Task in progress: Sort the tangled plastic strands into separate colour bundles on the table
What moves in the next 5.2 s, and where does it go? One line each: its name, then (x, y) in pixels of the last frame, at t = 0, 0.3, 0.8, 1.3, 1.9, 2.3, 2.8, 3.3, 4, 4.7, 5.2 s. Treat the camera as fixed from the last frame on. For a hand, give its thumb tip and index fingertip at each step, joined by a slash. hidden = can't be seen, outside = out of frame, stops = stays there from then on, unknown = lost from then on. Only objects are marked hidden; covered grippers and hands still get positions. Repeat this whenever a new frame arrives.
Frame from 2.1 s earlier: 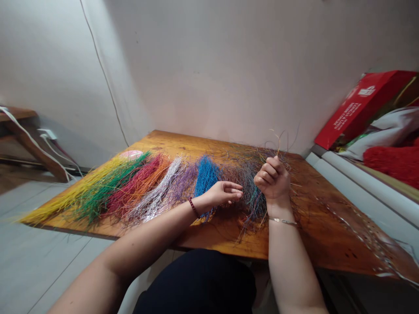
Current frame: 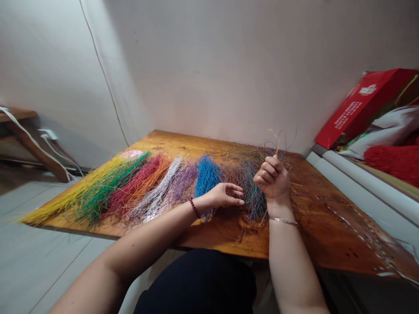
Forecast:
small bunch of mixed plastic strands: (276, 154) (275, 154) (276, 154) (275, 154) (258, 160) (240, 168) (228, 170) (251, 162) (260, 158) (231, 170) (227, 173)
left hand: (246, 206)/(244, 193) (246, 207)/(245, 191) (246, 204)/(245, 192) (245, 193)/(247, 194) (250, 209)/(254, 206) (229, 170)/(232, 170) (228, 167)/(229, 171) (205, 155)/(208, 160) (233, 184)/(231, 188) (228, 167)/(232, 171) (229, 169)/(232, 172)
right hand: (274, 158)/(277, 172) (273, 158)/(277, 172) (273, 157)/(277, 171) (272, 158)/(275, 171) (252, 160)/(258, 173) (236, 167)/(241, 179) (224, 175)/(231, 183) (246, 163)/(253, 174) (257, 159)/(263, 171) (228, 173)/(234, 183) (222, 179)/(229, 186)

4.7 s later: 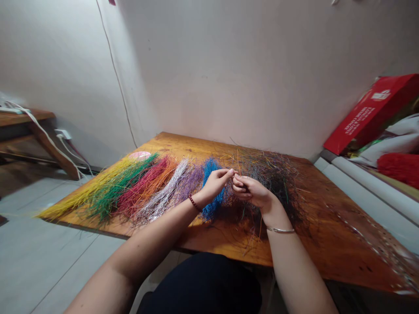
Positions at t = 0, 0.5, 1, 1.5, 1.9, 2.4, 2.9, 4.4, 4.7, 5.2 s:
small bunch of mixed plastic strands: (238, 174) (234, 177) (235, 181) (237, 185) (234, 179) (230, 173) (230, 174) (222, 181) stops
thin yellow plastic strand: hidden hidden hidden hidden hidden hidden hidden (188, 144) (218, 158) (222, 164)
left hand: (236, 171)/(239, 175) (237, 173)/(239, 176) (236, 184)/(239, 183) (237, 187)/(239, 189) (237, 180)/(234, 185) (233, 170)/(227, 177) (233, 171)/(230, 178) (186, 143)/(201, 143) (222, 163)/(225, 164) (226, 167)/(226, 171)
right hand: (235, 177)/(241, 187) (229, 183)/(236, 190) (226, 192)/(236, 197) (224, 198)/(235, 201) (225, 189)/(228, 197) (231, 175)/(229, 177) (230, 176)/(228, 179) (220, 181)/(222, 184) (222, 178)/(224, 176) (226, 179)/(223, 181)

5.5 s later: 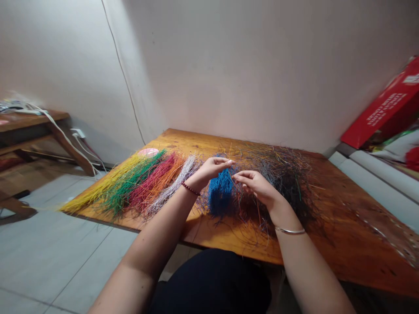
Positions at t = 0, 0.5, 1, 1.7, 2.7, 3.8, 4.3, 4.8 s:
small bunch of mixed plastic strands: (234, 176) (235, 176) (252, 163) (255, 161) (277, 156) (265, 160) stops
thin yellow plastic strand: (231, 160) (234, 164) (237, 166) (245, 180) (242, 170) (148, 169) (141, 163) (136, 160)
left hand: (235, 163)/(235, 167) (237, 166)/(237, 168) (239, 169)/(240, 170) (249, 182)/(247, 186) (248, 173)/(242, 179) (156, 172)/(146, 174) (146, 167)/(139, 170) (143, 164)/(137, 167)
right hand: (235, 178)/(233, 180) (235, 177)/(236, 181) (254, 162)/(252, 162) (257, 159)/(257, 160) (280, 154)/(278, 157) (268, 158)/(265, 161) (267, 159)/(264, 161) (265, 159)/(262, 162)

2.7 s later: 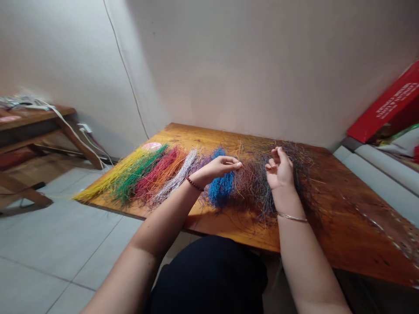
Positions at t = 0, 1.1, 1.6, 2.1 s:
small bunch of mixed plastic strands: (276, 150) (264, 154) stops
thin yellow plastic strand: (240, 163) (151, 162) (144, 156) (139, 153)
left hand: (246, 166)/(240, 172) (158, 165)/(149, 167) (149, 160)/(142, 163) (145, 157)/(140, 160)
right hand: (279, 148)/(277, 151) (266, 152)/(264, 155) stops

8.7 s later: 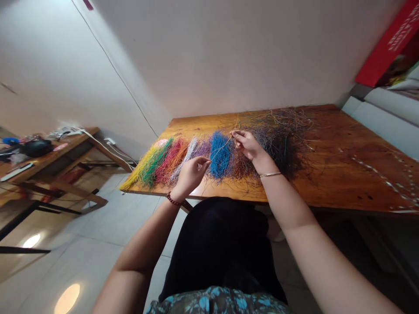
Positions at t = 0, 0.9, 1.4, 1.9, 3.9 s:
thin yellow plastic strand: (211, 160) (125, 163) (136, 164) hidden hidden
left hand: (211, 163)/(210, 164) (126, 167)/(124, 166) (138, 164)/(134, 163) (153, 166)/(152, 166) (141, 151)/(139, 153)

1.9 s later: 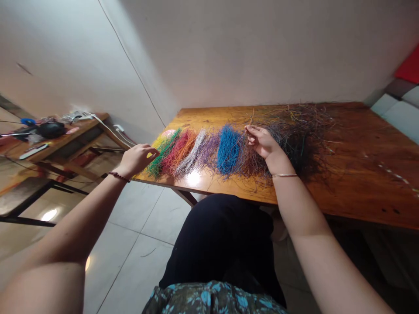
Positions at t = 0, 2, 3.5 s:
small bunch of mixed plastic strands: (247, 127) (246, 127) (284, 112)
left hand: (159, 156)/(158, 156) (148, 139)/(146, 142) (233, 134)/(234, 135)
right hand: (247, 128)/(246, 129) (246, 129)/(245, 129) (281, 114)/(273, 114)

